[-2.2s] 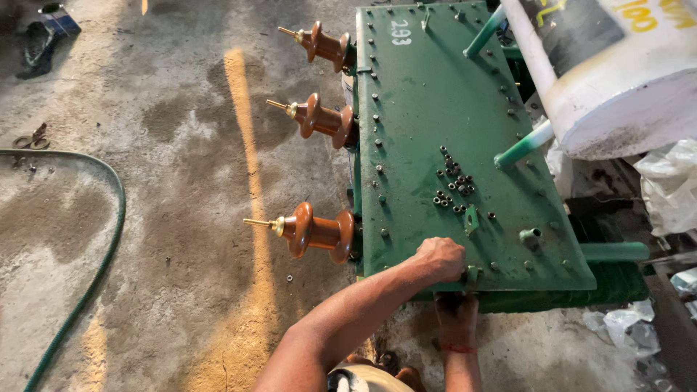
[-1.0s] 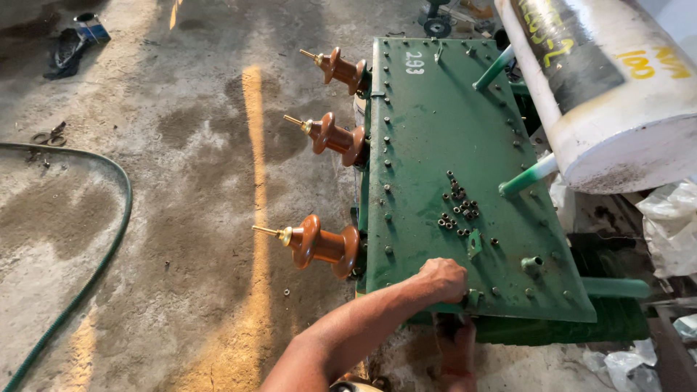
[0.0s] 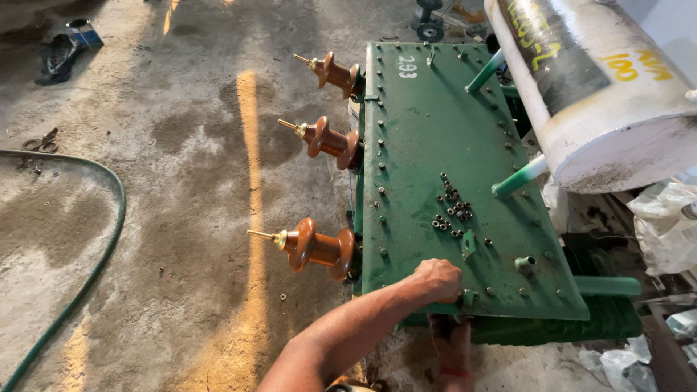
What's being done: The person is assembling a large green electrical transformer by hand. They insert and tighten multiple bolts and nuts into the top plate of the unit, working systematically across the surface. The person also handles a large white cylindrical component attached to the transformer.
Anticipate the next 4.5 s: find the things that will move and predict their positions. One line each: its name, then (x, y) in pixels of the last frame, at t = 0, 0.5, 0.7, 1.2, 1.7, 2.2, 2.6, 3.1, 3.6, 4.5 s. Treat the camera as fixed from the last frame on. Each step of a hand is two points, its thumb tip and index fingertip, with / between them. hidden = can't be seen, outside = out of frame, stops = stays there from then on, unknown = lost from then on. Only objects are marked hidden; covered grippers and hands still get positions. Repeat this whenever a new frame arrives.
small dark metal nuts and washers: hidden hidden hidden hidden hidden hidden hidden hidden (461, 352) (473, 338)
left hand: (444, 295)/(445, 288) (442, 295)/(445, 288) (445, 297)/(445, 289) (457, 296)/(446, 289) (455, 296)/(445, 286) (456, 292)/(446, 283) (455, 294)/(446, 286) (459, 273)/(447, 273) (459, 327)/(453, 343) (497, 299)/(484, 297)
right hand: (447, 304)/(448, 292) (439, 309)/(440, 306) (449, 305)/(447, 295) (457, 300)/(448, 294) (458, 292)/(444, 298) (458, 296)/(443, 298) (462, 294)/(446, 301) (457, 293)/(443, 294) (456, 348)/(458, 337) (486, 315)/(480, 308)

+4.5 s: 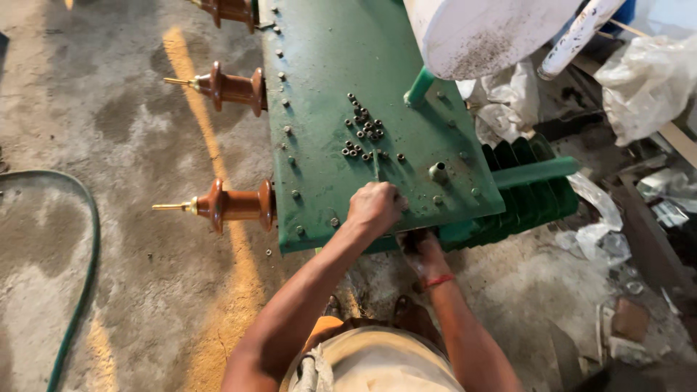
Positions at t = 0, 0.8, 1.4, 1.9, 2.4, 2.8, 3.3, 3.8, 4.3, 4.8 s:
right hand: (419, 219)/(413, 213) (419, 206)/(404, 198) (404, 220)/(403, 200) (410, 215)/(403, 201) (411, 215)/(405, 201) (413, 214)/(407, 200) (404, 219)/(399, 203) (418, 204)/(403, 200) (414, 203)/(397, 202) (408, 211)/(398, 198)

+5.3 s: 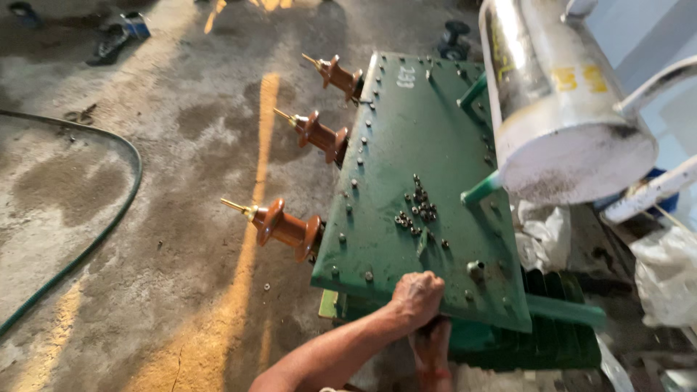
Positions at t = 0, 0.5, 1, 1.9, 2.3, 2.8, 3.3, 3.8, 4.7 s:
left hand: (433, 295)/(434, 291) (436, 298)/(436, 295) (435, 304)/(435, 297) (435, 306)/(435, 299) (433, 302)/(433, 296) (432, 299)/(433, 296) (432, 304)/(432, 298) (445, 309)/(445, 318) (457, 353)/(456, 365)
right hand: (411, 313)/(415, 303) (418, 309)/(418, 298) (422, 305)/(420, 294) (431, 302)/(425, 289) (434, 303)/(428, 290) (444, 304)/(432, 290) (447, 304)/(433, 290) (445, 323)/(430, 319) (471, 368)/(464, 366)

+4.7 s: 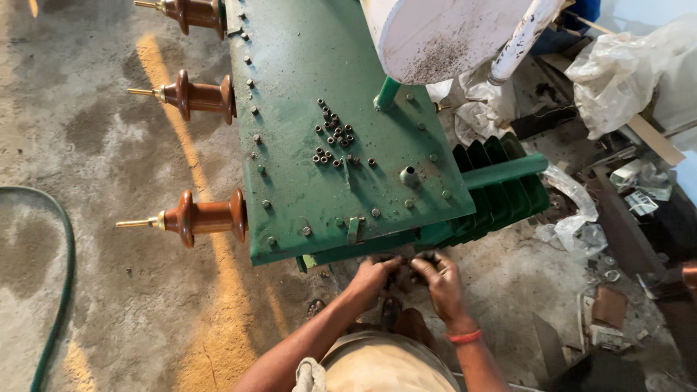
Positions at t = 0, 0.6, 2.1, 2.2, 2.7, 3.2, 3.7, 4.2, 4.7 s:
left hand: (402, 257)/(407, 266) (404, 213)/(397, 211) (395, 217)/(395, 212) (396, 215)/(393, 211) (395, 215)/(394, 211) (397, 216)/(394, 213) (397, 216)/(395, 212) stops
right hand: (418, 263)/(413, 263) (413, 213)/(404, 203) (412, 207)/(398, 197) stops

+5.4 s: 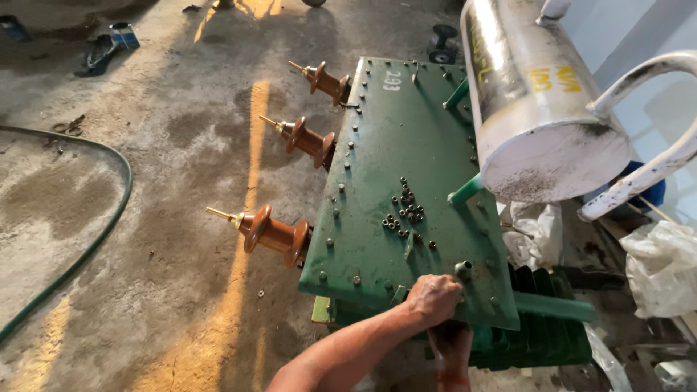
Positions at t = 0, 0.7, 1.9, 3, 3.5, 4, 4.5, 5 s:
small dark metal nuts and washers: hidden hidden hidden hidden hidden (431, 375) (510, 358) hidden
left hand: (454, 302)/(454, 297) (459, 302)/(454, 299) (460, 302)/(456, 298) (467, 302)/(466, 295) (466, 306)/(460, 300) (421, 362)/(426, 376) (460, 355)/(472, 360) (526, 299)/(519, 314)
right hand: (461, 302)/(451, 286) (465, 302)/(453, 288) (467, 301)/(449, 287) (460, 304)/(447, 288) (469, 305)/(452, 288) (432, 380)/(439, 370) (513, 346)/(503, 348) (510, 313)/(496, 304)

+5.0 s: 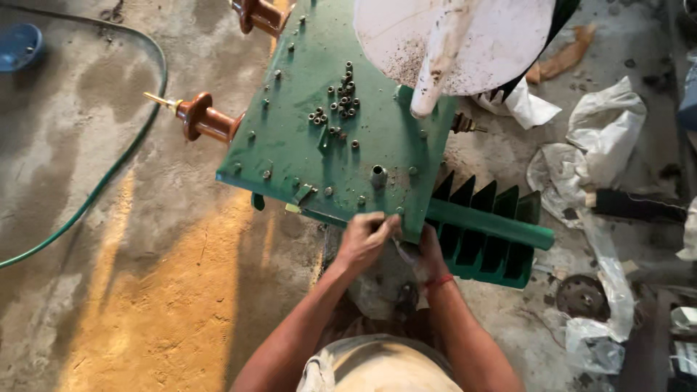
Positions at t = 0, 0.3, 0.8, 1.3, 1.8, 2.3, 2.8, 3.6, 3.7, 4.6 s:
left hand: (396, 220)/(395, 235) (400, 220)/(386, 224) (400, 221)/(385, 216) (401, 225)/(388, 219) (403, 226)/(390, 219) (405, 227)/(393, 220) (403, 228)/(390, 220) (402, 227)/(390, 221) (403, 229)/(388, 221) (402, 228)/(394, 217)
right hand: (422, 232)/(413, 223) (410, 228)/(397, 227) (404, 219)/(398, 215) (407, 225)/(403, 220) (412, 227)/(402, 224) (394, 233)/(395, 227) (379, 247)/(381, 233) (403, 223)/(394, 221) (401, 218)/(389, 221) (390, 231)/(385, 219)

